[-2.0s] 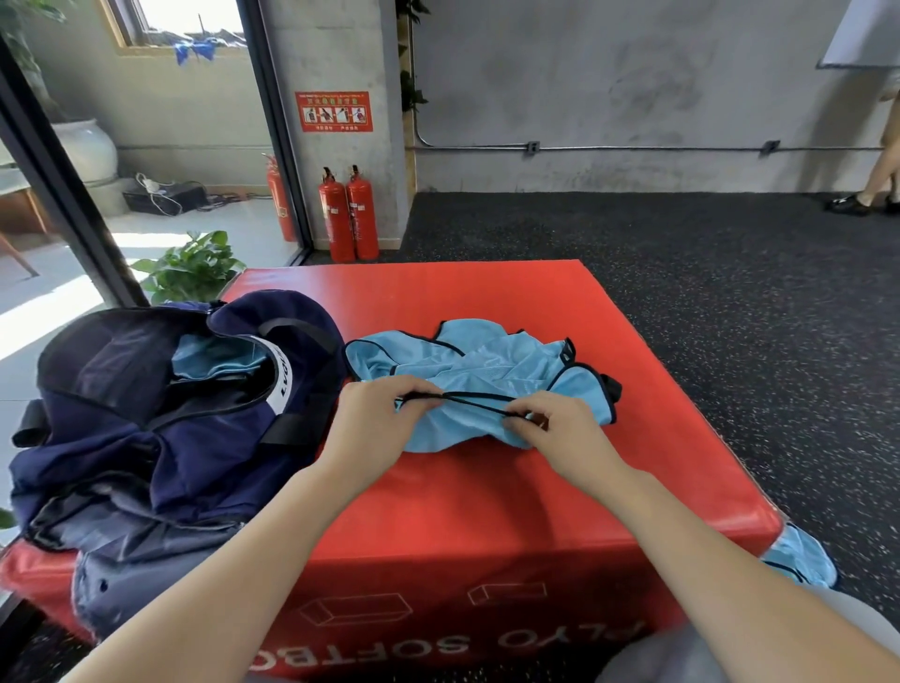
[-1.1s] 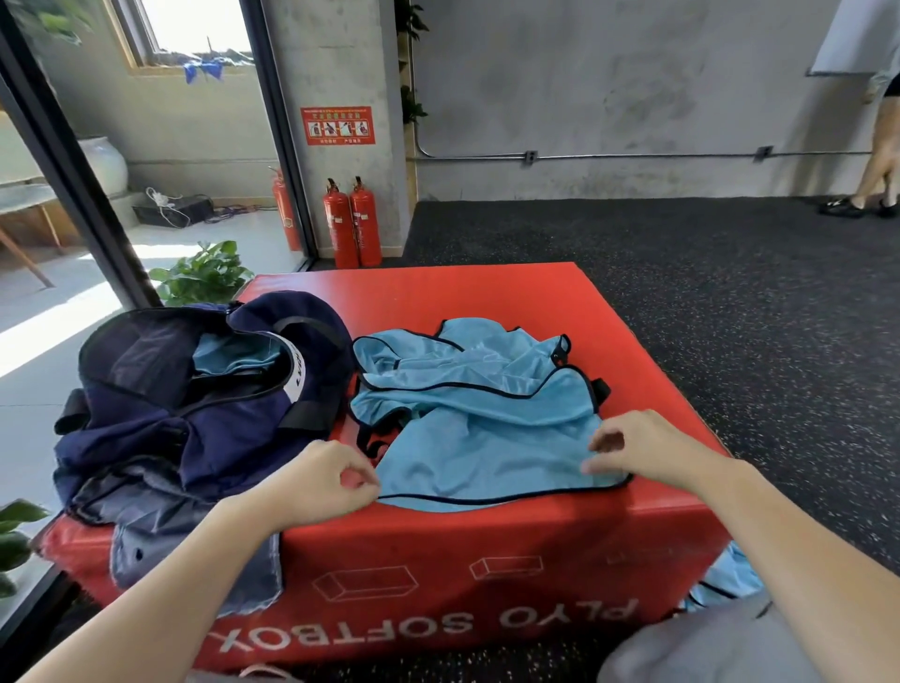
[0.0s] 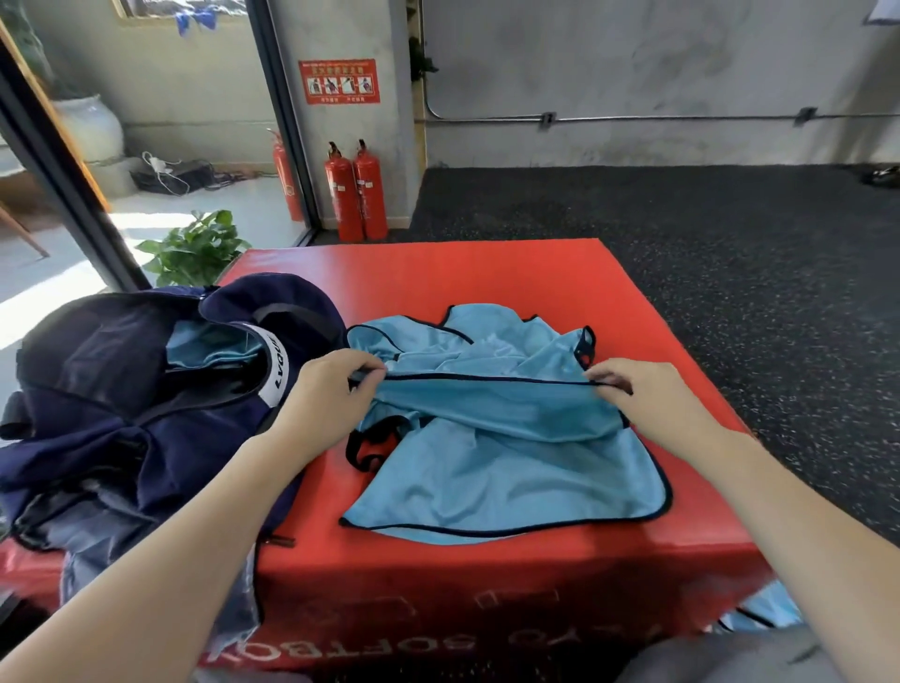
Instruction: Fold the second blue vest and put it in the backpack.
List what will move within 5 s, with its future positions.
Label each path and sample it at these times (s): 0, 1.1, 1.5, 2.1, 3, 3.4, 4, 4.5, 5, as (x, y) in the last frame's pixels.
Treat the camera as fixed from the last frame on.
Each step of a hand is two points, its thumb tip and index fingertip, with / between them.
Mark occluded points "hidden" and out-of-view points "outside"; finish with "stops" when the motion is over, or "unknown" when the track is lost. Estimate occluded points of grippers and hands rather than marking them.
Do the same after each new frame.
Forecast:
light blue vest with black trim: (495, 420) (494, 428) (491, 430) (517, 295) outside outside outside (513, 102) (488, 344)
left hand: (373, 372)/(382, 368) (369, 531)/(403, 526) (375, 532)/(401, 509) (250, 58)/(287, 64) unknown
right hand: (598, 391)/(582, 380) (654, 521)/(643, 514) (632, 504)/(628, 504) (821, 127)/(801, 120) unknown

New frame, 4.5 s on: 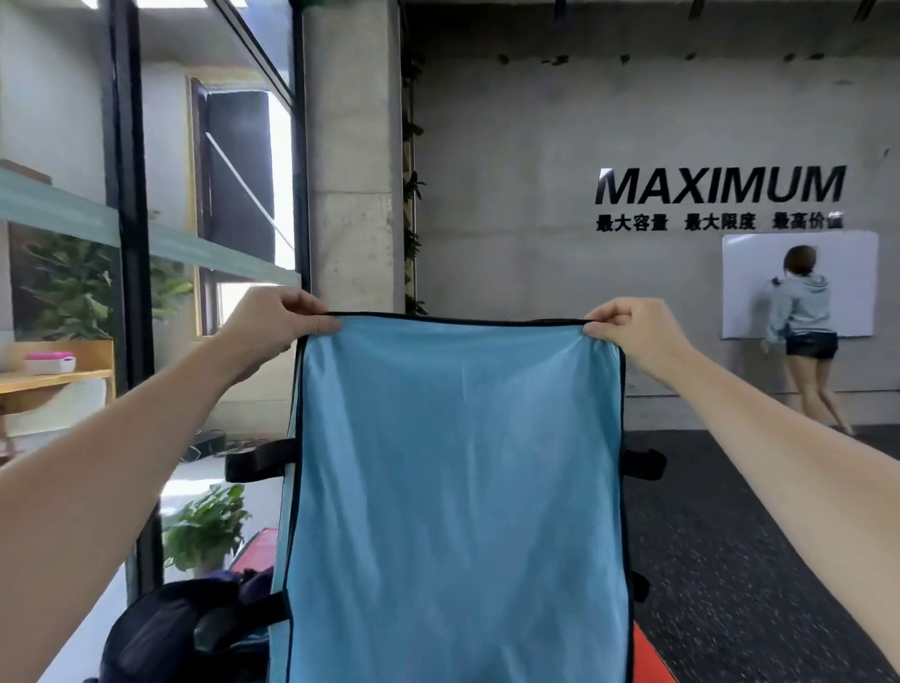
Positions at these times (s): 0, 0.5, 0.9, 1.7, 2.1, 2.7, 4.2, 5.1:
light blue vest with black trim: (458, 510) (464, 620) (459, 581) (456, 546) (470, 670) (479, 653) outside outside
left hand: (344, 326)/(325, 322) (367, 511)/(373, 509) (393, 455)/(393, 458) (340, 578)/(359, 569) outside (358, 645)/(365, 637) (391, 639)/(398, 620) (384, 623)/(388, 606)
right hand: (584, 333)/(586, 325) (565, 529)/(555, 521) (545, 473)/(545, 469) (579, 595)/(574, 591) outside (582, 650)/(579, 641) (465, 648)/(478, 642) (430, 621)/(436, 613)

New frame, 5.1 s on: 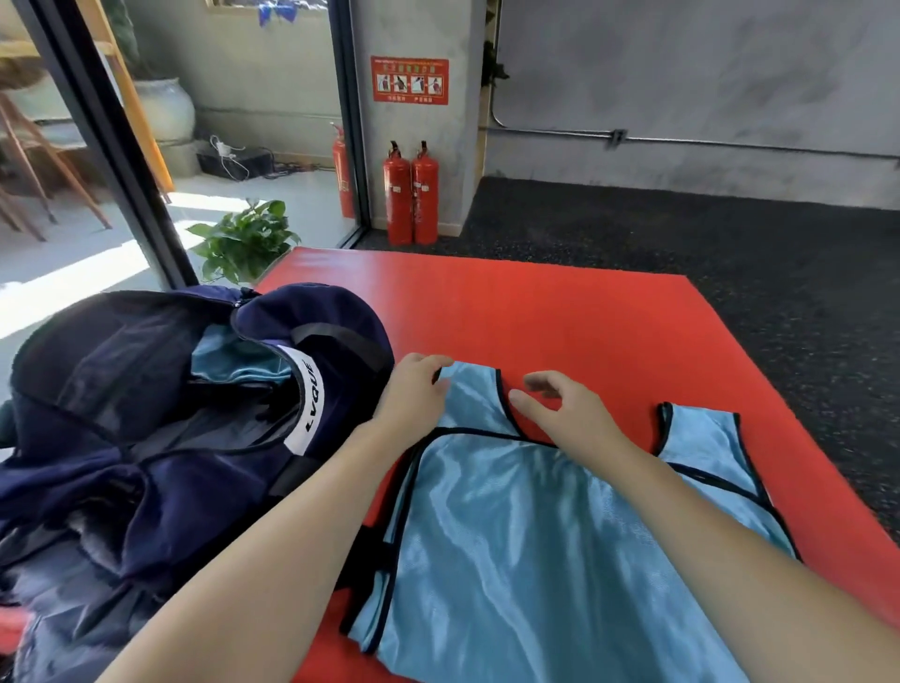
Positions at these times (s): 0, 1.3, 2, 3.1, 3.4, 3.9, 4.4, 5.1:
light blue vest with black trim: (548, 542) (595, 526) (591, 516) (598, 511) (604, 520) (617, 526) (664, 463) (625, 509)
left hand: (442, 379)/(448, 358) (453, 363)/(455, 361) (461, 365)/(456, 359) (506, 548)/(479, 473) (442, 564)/(426, 474) (453, 619)/(423, 566) (515, 429)/(485, 396) (414, 649)/(412, 574)
right hand: (512, 394)/(519, 381) (754, 423)/(752, 425) (732, 423)/(734, 433) (667, 594)/(672, 512) (713, 613)/(716, 526) outside/(773, 653) (782, 675)/(773, 643) (513, 631)/(525, 631)

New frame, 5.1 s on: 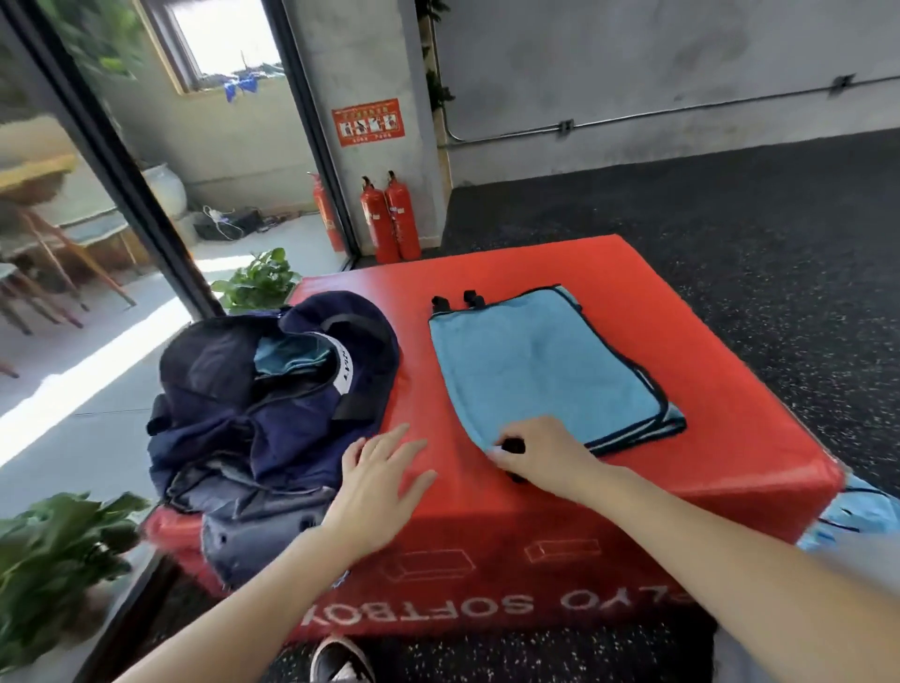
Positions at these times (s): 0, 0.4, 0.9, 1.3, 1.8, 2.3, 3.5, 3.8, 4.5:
light blue vest with black trim: (541, 373) (513, 390) (528, 407) (530, 413) (527, 414) (542, 440) (524, 414) (518, 412) (530, 417)
left hand: (430, 473)/(426, 448) (441, 479)/(437, 454) (451, 521)/(447, 489) (449, 516)/(447, 505) (446, 498)/(443, 487) (432, 449)/(435, 451) (456, 369)/(444, 354) (451, 355)/(439, 336) (450, 360)/(450, 362)
right hand: (487, 456)/(497, 459) (559, 458)/(559, 442) (628, 505)/(620, 479) (636, 493)/(642, 495) (654, 519)/(625, 474) (648, 437)/(662, 451) (511, 375)/(514, 355) (488, 353)/(495, 331) (529, 356)/(534, 357)

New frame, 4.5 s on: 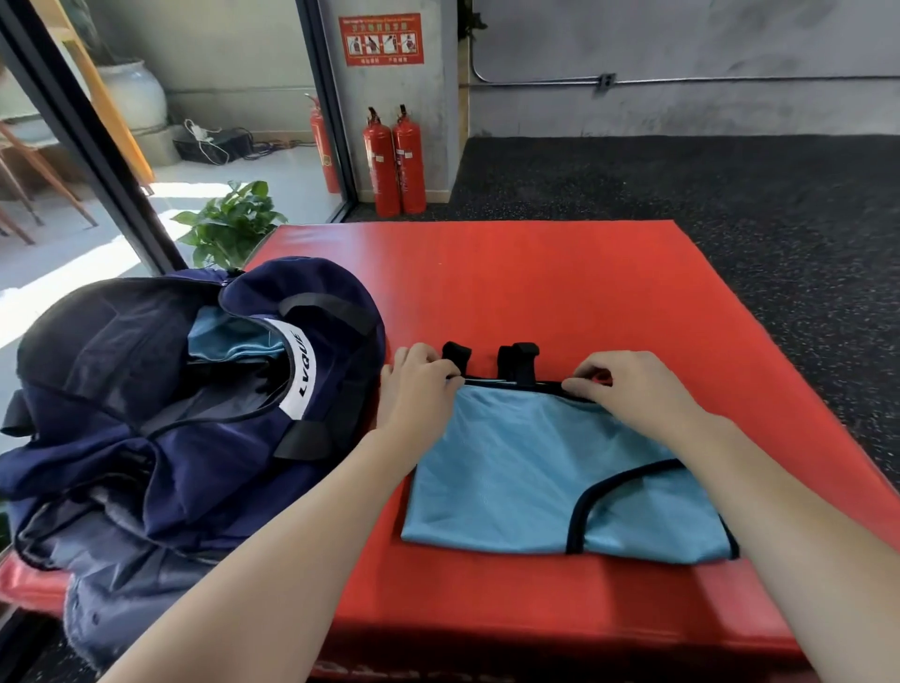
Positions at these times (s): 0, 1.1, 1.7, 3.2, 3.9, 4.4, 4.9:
light blue vest with black trim: (555, 469) (553, 456) (550, 466) (591, 506) (569, 464) (567, 470) (556, 471)
left hand: (455, 373)/(455, 373) (593, 418)/(588, 388) (492, 584)/(487, 543) (484, 449)/(479, 475) (498, 436)/(479, 395) (475, 445)/(487, 428) (509, 434)/(524, 428)
right hand: (565, 385)/(570, 386) (645, 497)/(657, 494) (657, 603)/(615, 562) (666, 458)/(667, 467) (602, 394)/(597, 399) (603, 410)/(603, 415) (553, 476)/(562, 475)

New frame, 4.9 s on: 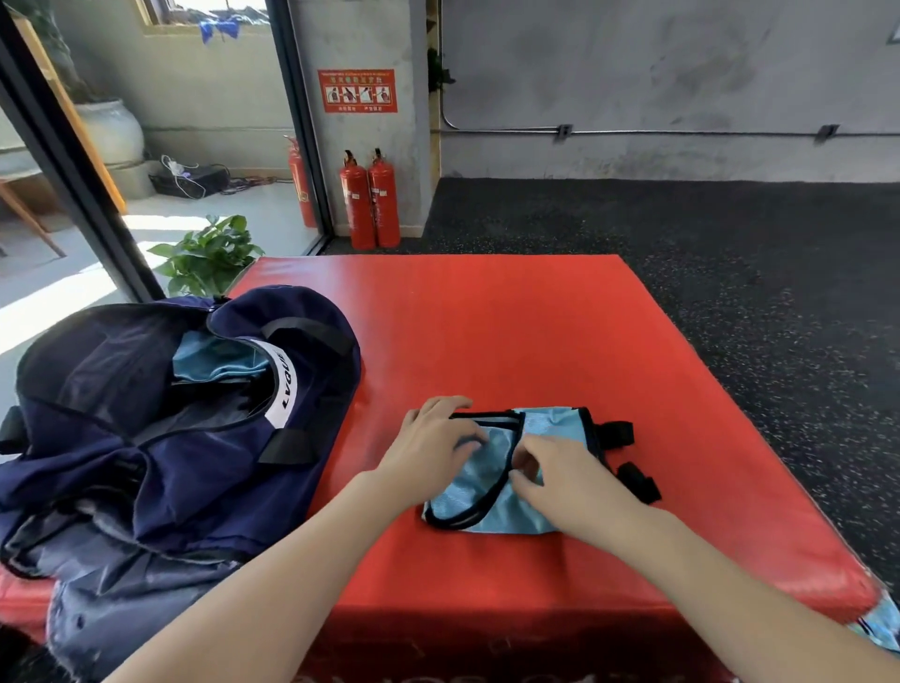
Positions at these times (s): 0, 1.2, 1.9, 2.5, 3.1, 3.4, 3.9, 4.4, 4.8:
light blue vest with black trim: (513, 469) (547, 438) (543, 445) (549, 467) (537, 474) (542, 487) (538, 484) (456, 459) (266, 385)
left hand: (473, 438)/(486, 434) (507, 487)/(503, 479) (506, 463)/(492, 469) (502, 427)/(498, 428) (506, 437)/(486, 448) (516, 467)/(495, 486) (519, 471)/(530, 451) (418, 439)/(431, 432) (234, 416)/(233, 371)
right hand: (509, 472)/(517, 471) (531, 516)/(533, 505) (587, 499)/(598, 482) (576, 435)/(586, 440) (579, 424)/(602, 433) (549, 473)/(577, 468) (545, 476)/(539, 459) (494, 487)/(495, 457) (340, 371)/(355, 363)

